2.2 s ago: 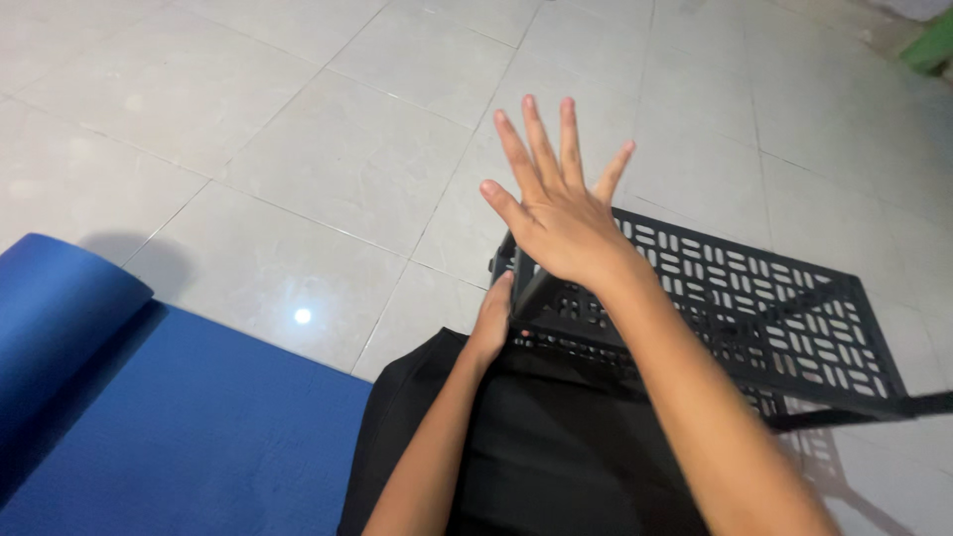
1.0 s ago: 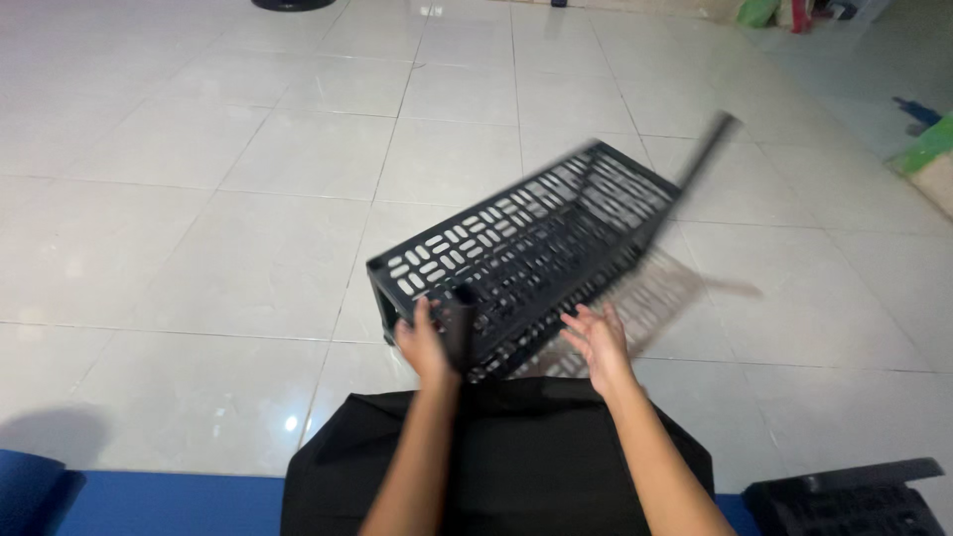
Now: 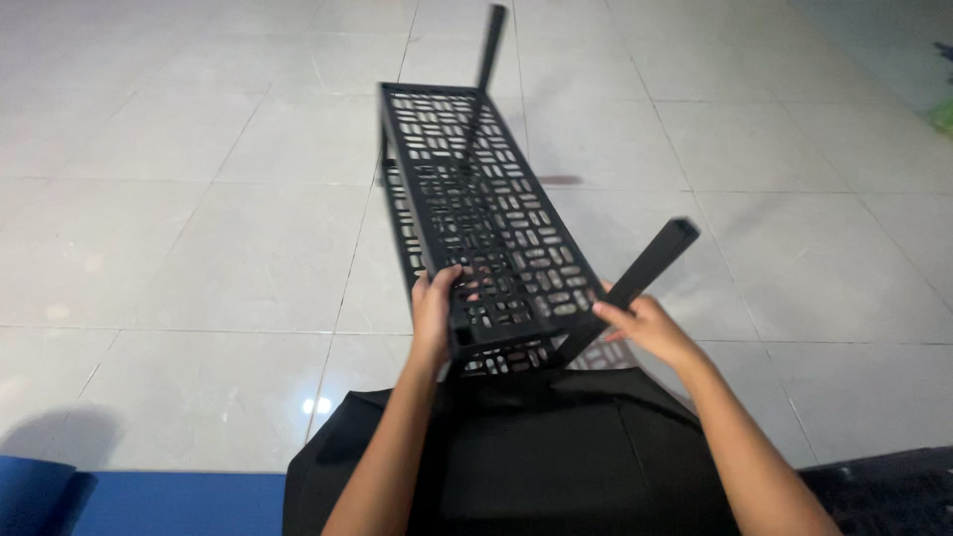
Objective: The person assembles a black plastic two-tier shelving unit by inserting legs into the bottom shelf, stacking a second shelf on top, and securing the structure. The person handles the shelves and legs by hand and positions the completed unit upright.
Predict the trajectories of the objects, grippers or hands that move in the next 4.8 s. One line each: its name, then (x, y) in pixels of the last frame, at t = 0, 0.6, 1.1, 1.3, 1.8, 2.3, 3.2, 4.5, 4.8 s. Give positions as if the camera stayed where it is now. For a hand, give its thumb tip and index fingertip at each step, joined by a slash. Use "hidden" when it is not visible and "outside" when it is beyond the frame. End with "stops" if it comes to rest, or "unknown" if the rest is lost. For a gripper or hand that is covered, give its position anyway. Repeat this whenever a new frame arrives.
black plastic shelving rack: (476, 223) (405, 251) (415, 273) (413, 275) (431, 293) (544, 302) (447, 279) (423, 265) (420, 264)
black square plastic leg: hidden hidden hidden hidden hidden outside (834, 342) (689, 286) (669, 285)
left hand: (455, 267)/(462, 267) (505, 293)/(486, 285) (550, 334)/(539, 324) (554, 340)/(545, 328) (624, 363)/(611, 358) (640, 352)/(655, 330) (625, 351)/(630, 331) (613, 343)/(617, 325) (613, 343)/(616, 326)
right hand: (597, 306)/(593, 278) (595, 293)/(605, 275) (590, 324)/(611, 300) (594, 325)/(609, 299) (807, 470)/(792, 455) outside (793, 354)/(817, 333) (659, 273)/(662, 292) (634, 276)/(639, 298)

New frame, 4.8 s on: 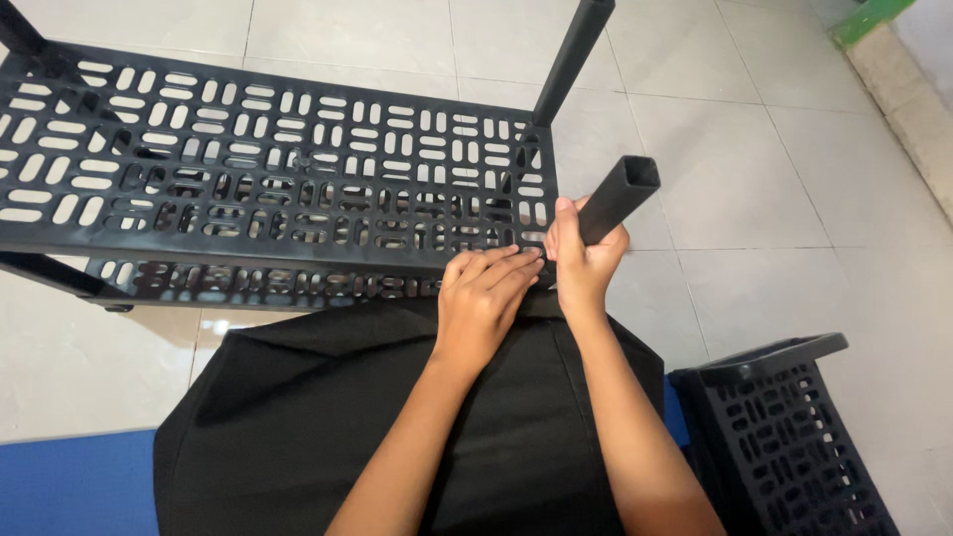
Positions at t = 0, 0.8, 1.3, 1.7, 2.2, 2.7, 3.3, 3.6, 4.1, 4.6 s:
black plastic shelving rack: (276, 182) (265, 192) (267, 188) (272, 190) (302, 256) (323, 236) (412, 216) (456, 186) (478, 177) (419, 196)
black square plastic leg: (600, 213) (594, 219) (602, 228) (598, 228) (603, 254) (612, 231) (740, 105) stops
black square plastic leg: hidden hidden hidden hidden hidden hidden hidden hidden (635, 519) (502, 380)
left hand: (532, 281)/(536, 261) (531, 287)/(546, 268) (530, 284)/(546, 262) (530, 286)/(547, 263) (502, 339)/(521, 309) (8, 270)/outside (112, 263)/(158, 282) (285, 265)/(297, 286) (305, 260)/(306, 279) (250, 279)/(237, 307)
right hand: (561, 200)/(564, 227) (586, 185)/(594, 204) (593, 176)/(602, 203) (590, 184)/(601, 189) (588, 214)/(606, 224) (561, 275)/(582, 275) (641, 310)/(660, 285) (610, 529)/(630, 497) outside/(657, 526) (456, 401)/(460, 362)

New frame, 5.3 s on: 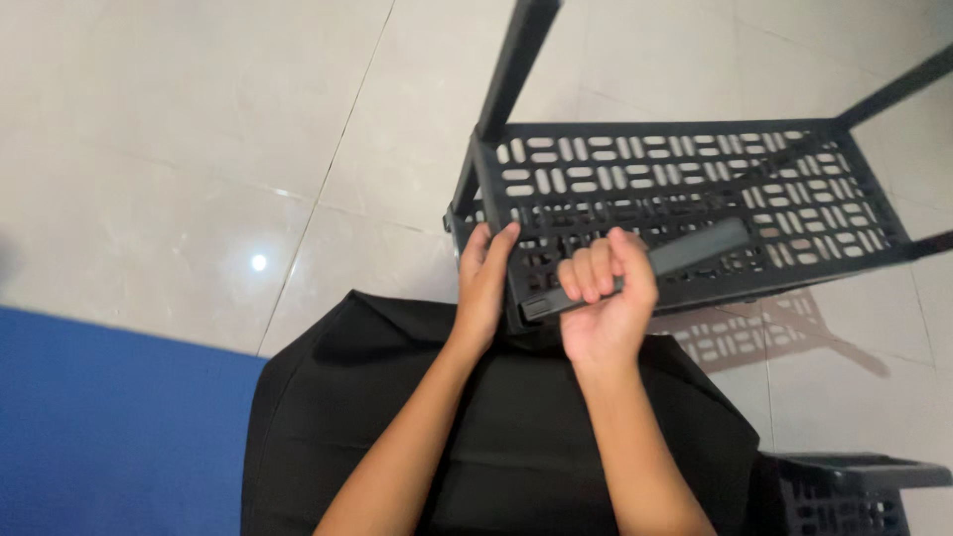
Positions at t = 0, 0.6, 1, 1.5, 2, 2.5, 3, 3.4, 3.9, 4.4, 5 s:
black plastic shelving rack: (677, 216) (622, 201) (627, 203) (656, 235) (652, 238) (741, 252) (795, 222) (677, 191) (784, 206) stops
black square plastic leg: (640, 268) (592, 284) (585, 289) (579, 305) (590, 317) (604, 291) (555, 208) (371, 91) (428, 99) stops
left hand: (509, 230)/(519, 228) (494, 220)/(502, 220) (497, 221)/(504, 223) (509, 231)/(515, 232) (509, 233)/(516, 240) (514, 241)/(517, 225) (580, 259)/(501, 204) (414, 141)/(399, 157) (500, 267)/(439, 228) outside outside
right hand: (617, 235)/(621, 273) (530, 253)/(541, 290) (519, 264)/(536, 300) (575, 277)/(585, 295) (580, 262)/(601, 303) (589, 226)/(603, 242) (743, 300)/(717, 292) (767, 278)/(745, 264) (841, 351)/(815, 328) outside outside

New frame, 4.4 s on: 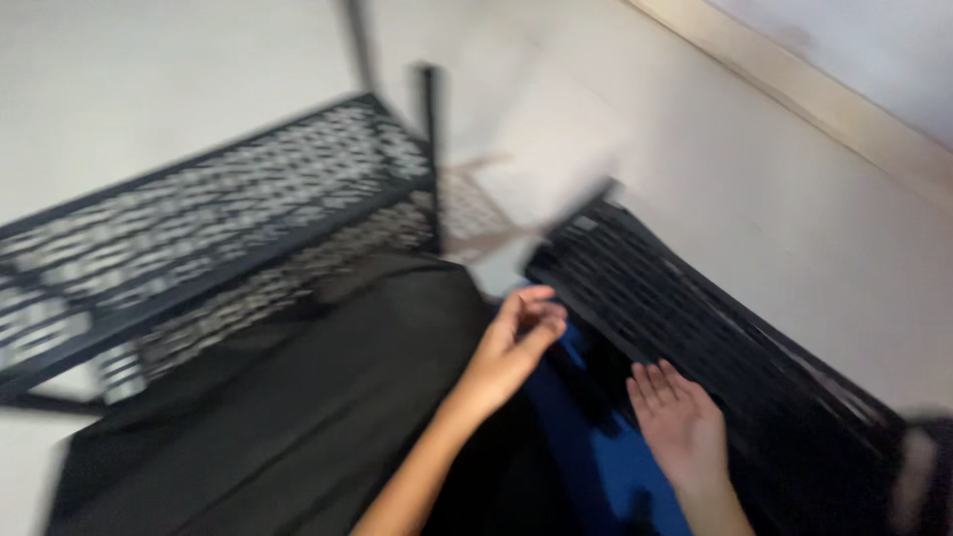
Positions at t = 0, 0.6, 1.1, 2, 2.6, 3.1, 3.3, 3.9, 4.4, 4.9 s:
black shelf with handles: (730, 350) (730, 350) (771, 283) (812, 276) (799, 324) (358, 275) stops
black perforated shelf panel: hidden hidden (666, 349) (663, 347) (599, 323) (424, 298) (391, 289) (42, 211) outside outside
left hand: (553, 323)/(548, 295) (615, 325)/(597, 320) (616, 344)/(602, 331) (602, 327)/(595, 320) (540, 308)/(525, 288) (284, 311)/(283, 289) (147, 328)/(154, 316) outside outside outside
right hand: (679, 378)/(663, 369) (727, 388)/(693, 381) (779, 340)/(789, 316) (759, 364)/(772, 347) (733, 365)/(715, 353) (681, 376)/(656, 367) (652, 339)/(626, 329) (502, 214)/(468, 199) (385, 49)/(379, 41) (350, 75)/(337, 73)

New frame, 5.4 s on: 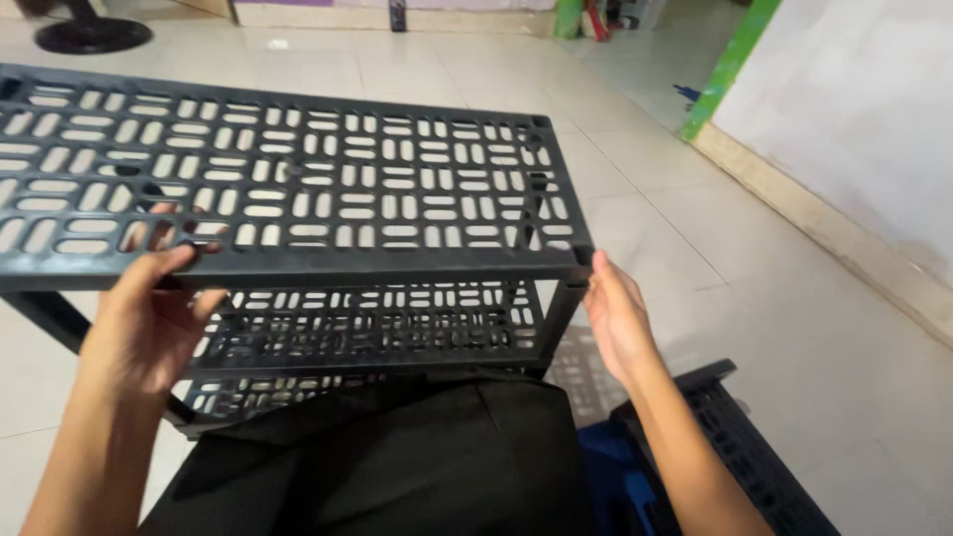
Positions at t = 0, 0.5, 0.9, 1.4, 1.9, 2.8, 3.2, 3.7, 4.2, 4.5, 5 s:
black plastic shelving rack: (343, 331) (343, 331) (343, 331) (343, 331) (343, 331) (343, 331) (276, 338) (235, 358) outside outside outside
black square plastic leg: (558, 320) (558, 320) (558, 320) (558, 320) (558, 320) (558, 320) (558, 317) (565, 236) stops
black square plastic leg: (52, 320) (52, 320) (52, 320) (52, 320) (52, 320) (52, 320) outside outside outside outside outside
black perforated shelf panel: (283, 176) (299, 187) (302, 190) (296, 189) (297, 194) (325, 203) (333, 201) (328, 191) (173, 246) (144, 249) (154, 249)
left hand: (185, 253)/(177, 210) (201, 252)/(194, 223) (204, 253)/(199, 225) (198, 254)/(195, 223) (201, 250)/(201, 235) (205, 304)/(219, 289) (28, 325)/outside (122, 380)/(114, 359) (148, 371)/(185, 344) (155, 369)/(185, 337) (151, 374)/(174, 343)
right hand: (606, 252)/(570, 252) (610, 249)/(580, 261) (605, 257)/(585, 274) (593, 264)/(556, 267) (594, 260)/(582, 228) (582, 178)/(591, 145) (535, 358)/(574, 313) (459, 298)/(496, 281) (162, 336)/(173, 322) (158, 340)/(166, 330) (174, 346)/(186, 341)

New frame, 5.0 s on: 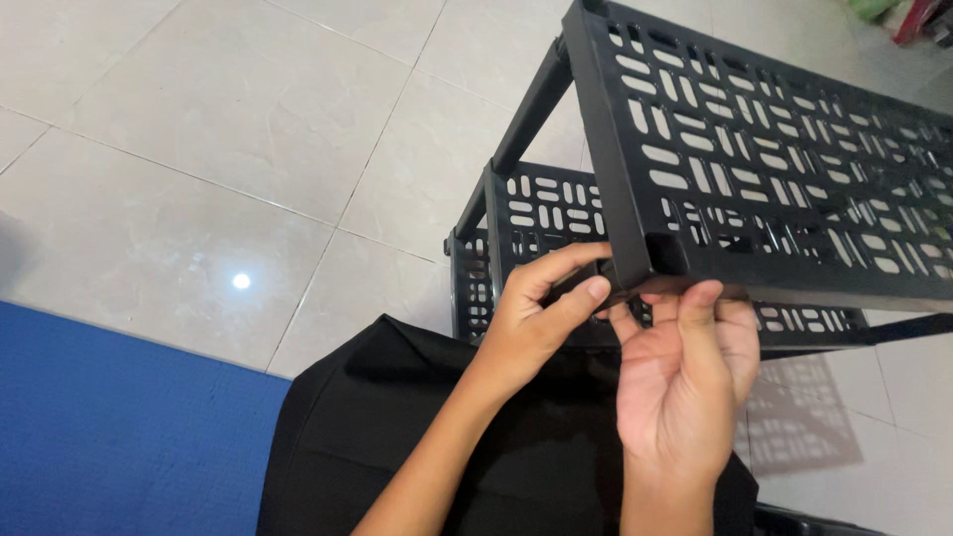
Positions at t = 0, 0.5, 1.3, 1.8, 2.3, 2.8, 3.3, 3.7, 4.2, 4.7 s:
black plastic shelving rack: (655, 275) (657, 276) (751, 305) (733, 279) (775, 276) (759, 276) (744, 263) (708, 238) (663, 211) (661, 296)
black square plastic leg: (581, 290) (583, 287) (614, 312) (829, 386) (908, 433) (908, 433) (908, 433) (908, 433) hidden hidden
black perforated shelf panel: (786, 164) (788, 164) (890, 183) (876, 159) outside outside outside (863, 177) (769, 98) (701, 157)
left hand: (605, 283)/(622, 255) (611, 293)/(615, 265) (572, 108)/(557, 64) (662, 222)/(626, 209) (856, 420)/(822, 367) (841, 432)/(827, 368) (841, 447)/(811, 375) (653, 214)/(611, 198) (603, 223)/(598, 235) (773, 392)/(744, 412)
right hand: (708, 287)/(698, 281) (708, 284)/(695, 283) (570, 275)/(589, 289) (779, 348)/(803, 350) outside (839, 425)/(939, 397) (904, 469)/outside (697, 342)/(707, 364) (744, 332)/(742, 357) (893, 384)/(893, 406)

